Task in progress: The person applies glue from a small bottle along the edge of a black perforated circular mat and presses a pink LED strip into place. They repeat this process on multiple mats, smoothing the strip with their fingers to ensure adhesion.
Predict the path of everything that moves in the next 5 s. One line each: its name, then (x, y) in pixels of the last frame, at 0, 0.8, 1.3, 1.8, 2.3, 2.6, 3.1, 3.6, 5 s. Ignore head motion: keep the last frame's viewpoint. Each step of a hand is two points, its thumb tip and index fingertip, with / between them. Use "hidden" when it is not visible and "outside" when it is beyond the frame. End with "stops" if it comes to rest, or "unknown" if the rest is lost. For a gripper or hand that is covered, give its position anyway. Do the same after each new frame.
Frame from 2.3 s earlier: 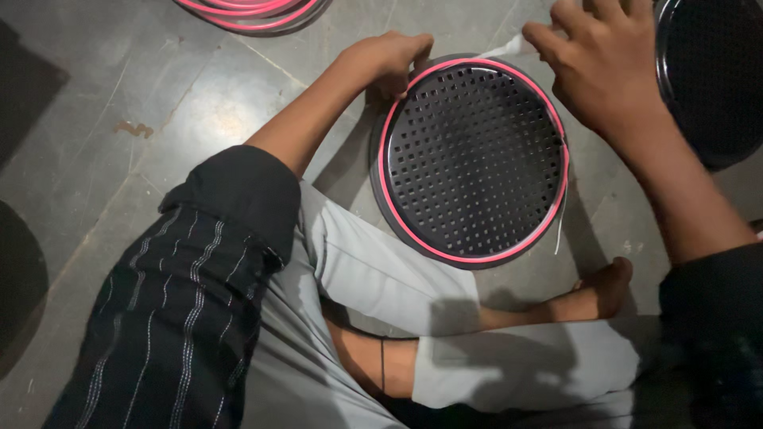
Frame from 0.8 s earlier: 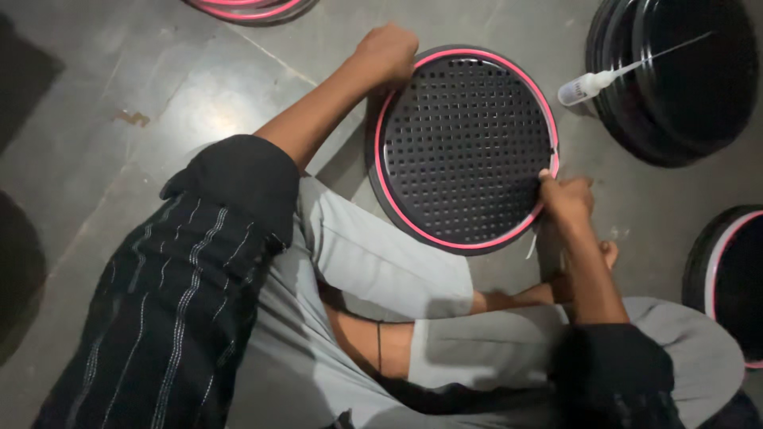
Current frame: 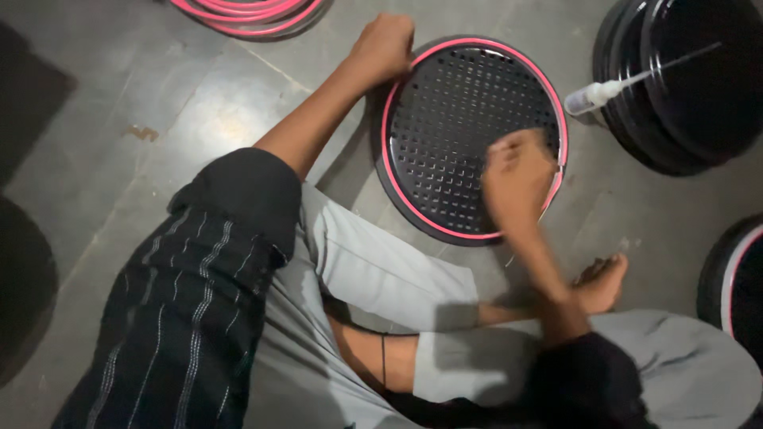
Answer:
small white glue bottle with long nozzle: (591, 97) (524, 90) (484, 62) (466, 37) (484, 22) (503, 25) (488, 55) (466, 75) (527, 140)
left hand: (399, 58)/(402, 49) (386, 87)/(390, 68) (394, 84)/(385, 70) (396, 83)/(385, 73) (392, 85)/(386, 75) (394, 84)/(388, 77) (396, 89)/(386, 79) (401, 81)/(387, 85) (388, 88)/(377, 81)
right hand: (501, 147)/(506, 146) (540, 108)/(520, 76) (513, 57)/(496, 54) (496, 25)/(481, 20) (517, 20)/(505, 18) (540, 24)/(525, 19) (534, 48)/(513, 44) (490, 70)/(484, 61) (545, 163)/(534, 135)

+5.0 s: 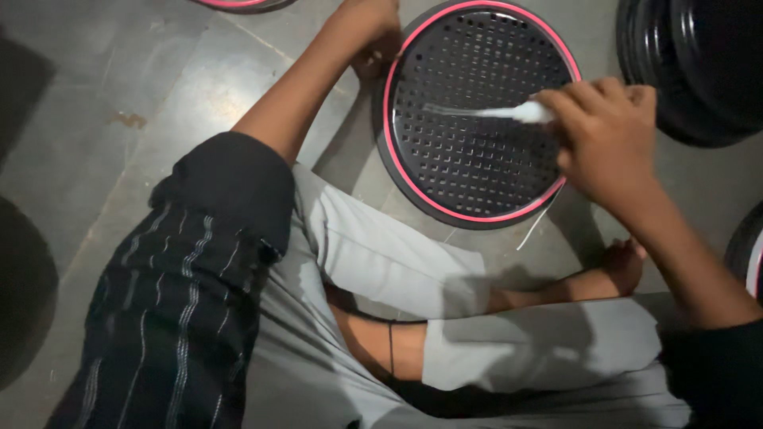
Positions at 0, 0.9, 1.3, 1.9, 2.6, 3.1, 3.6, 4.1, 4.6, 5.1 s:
black perforated round mat with pink LED strip: (480, 113) (480, 113) (476, 131) (469, 129) (473, 124) stops
small white glue bottle with long nozzle: (539, 112) (640, 109) (640, 109) (640, 109) (628, 84) (521, 61) (492, 17) outside outside (622, 52)
left hand: (387, 58)/(374, 50) (382, 48)/(377, 46) (406, 36)/(393, 22) (399, 26)/(396, 14) (396, 47)/(380, 40) (396, 43)/(383, 29) (400, 44)/(386, 35) (403, 43)/(387, 38) (398, 46)/(383, 38) (393, 44)/(381, 32)
right hand: (559, 137)/(547, 106) (614, 137)/(619, 144) (531, 163)/(559, 184) (618, 154)/(640, 137) (608, 98)/(631, 69) (550, 88)/(526, 46) (519, 18)/(500, 0) outside outside (617, 68)/(635, 51)

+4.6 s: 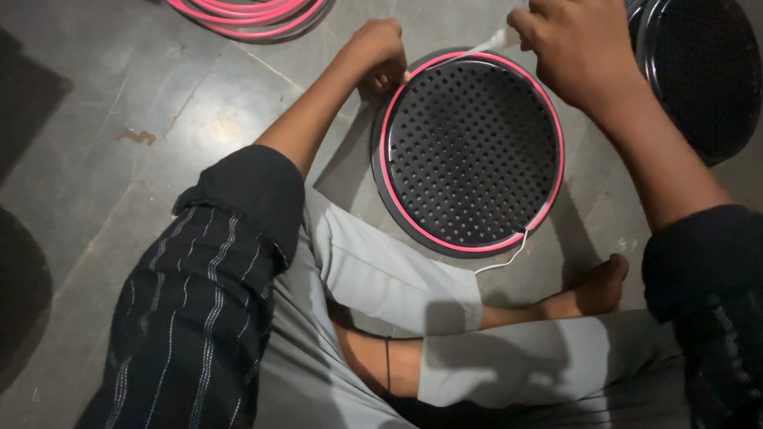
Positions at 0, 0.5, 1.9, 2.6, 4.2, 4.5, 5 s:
small white glue bottle with long nozzle: (509, 37) (599, 92) (612, 123) (596, 131) (477, 68) (473, 52) hidden
left hand: (400, 80)/(386, 73) (394, 78)/(384, 67) (432, 41)/(425, 30) (387, 87)/(379, 73) (397, 80)/(390, 69) (394, 74)/(389, 58) (399, 91)/(388, 80)
right hand: (535, 35)/(533, 36) (596, 106)/(610, 92) (523, 200)/(550, 212) (587, 146)/(626, 120) (494, 66)/(488, 60) (492, 45)/(490, 42) unknown

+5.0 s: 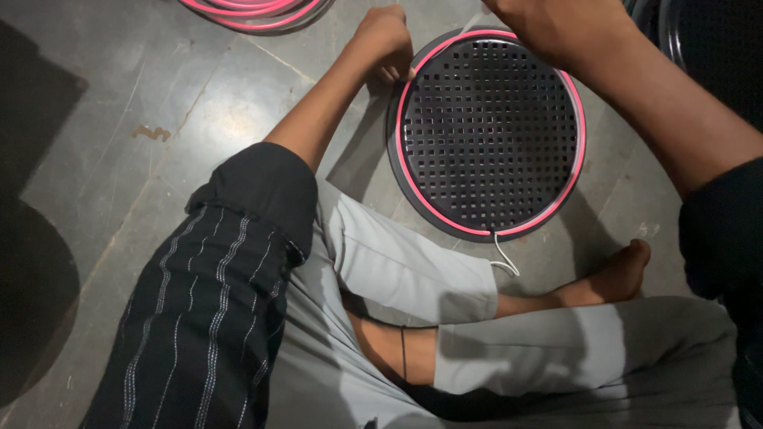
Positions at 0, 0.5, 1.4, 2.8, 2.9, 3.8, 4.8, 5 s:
small white glue bottle with long nozzle: hidden hidden (644, 127) (637, 131) (636, 133) (632, 115) (508, 66) (492, 53)
left hand: (407, 78)/(395, 67) (406, 76)/(394, 63) (407, 74)/(391, 63) (420, 59)/(410, 42) (421, 61)/(410, 45) (401, 75)/(395, 59) stops

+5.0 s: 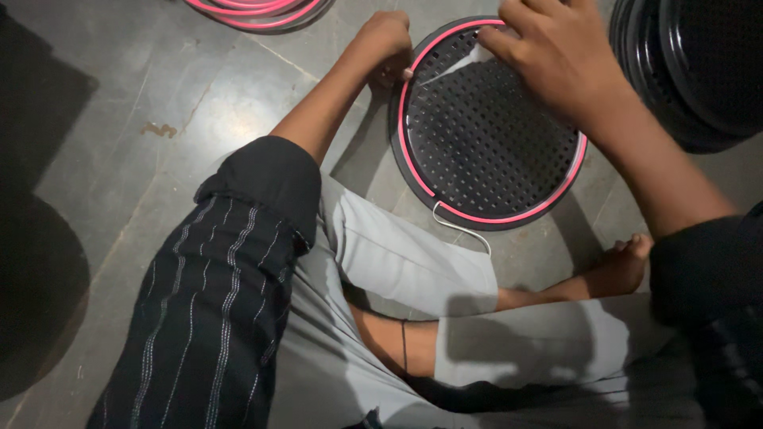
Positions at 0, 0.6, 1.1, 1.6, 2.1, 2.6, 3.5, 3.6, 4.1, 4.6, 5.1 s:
small white glue bottle with long nozzle: (486, 51) (480, 14) outside (546, 28) (583, 92) (534, 35) (530, 2) (533, 6) (630, 80) (616, 116) (612, 116)
left hand: (403, 73)/(394, 53) (395, 72)/(394, 54) (397, 67)/(394, 50) (394, 76)/(389, 49) (396, 68)/(392, 50) (399, 80)/(397, 66) (401, 79)/(396, 67) (403, 79)/(398, 69) (391, 81)/(385, 72) (385, 79)/(373, 64) (397, 90)/(377, 81)
right hand: (510, 48)/(499, 41) (507, 3)/(501, 5) outside (555, 46)/(560, 18) (577, 103)/(589, 79) (552, 41)/(544, 27) (545, 7)/outside (547, 11)/outside (615, 90)/(637, 73) (603, 122)/(641, 106) (576, 137)/(593, 147)

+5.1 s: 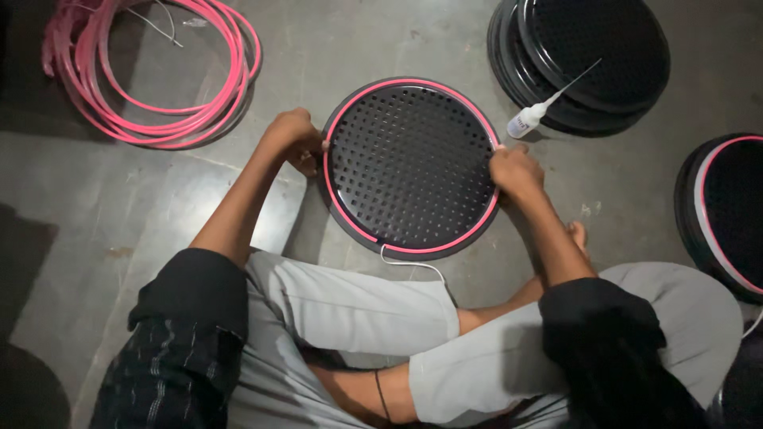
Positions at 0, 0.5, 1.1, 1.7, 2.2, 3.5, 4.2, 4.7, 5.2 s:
black perforated round mat with pink LED strip: (411, 167) (415, 156) (405, 165) (407, 152) stops
small white glue bottle with long nozzle: (527, 120) (527, 120) (527, 120) (527, 120) (527, 120) (423, 132) (383, 105) (357, 99) (358, 82)
left hand: (327, 150)/(308, 147) (334, 115)/(314, 112) (327, 110)/(324, 101) (322, 119)/(311, 114) (318, 142)/(310, 134) (329, 148)/(319, 143) (329, 142)/(324, 140) (334, 138)/(328, 143) (336, 141)/(330, 144)
right hand: (499, 147)/(520, 151) (495, 158)/(517, 165) (485, 187)/(488, 213) (465, 183)/(484, 210) (514, 154)/(576, 134) (440, 142)/(423, 121) (399, 97)/(386, 92) (371, 86)/(367, 87) (375, 71)/(367, 70)

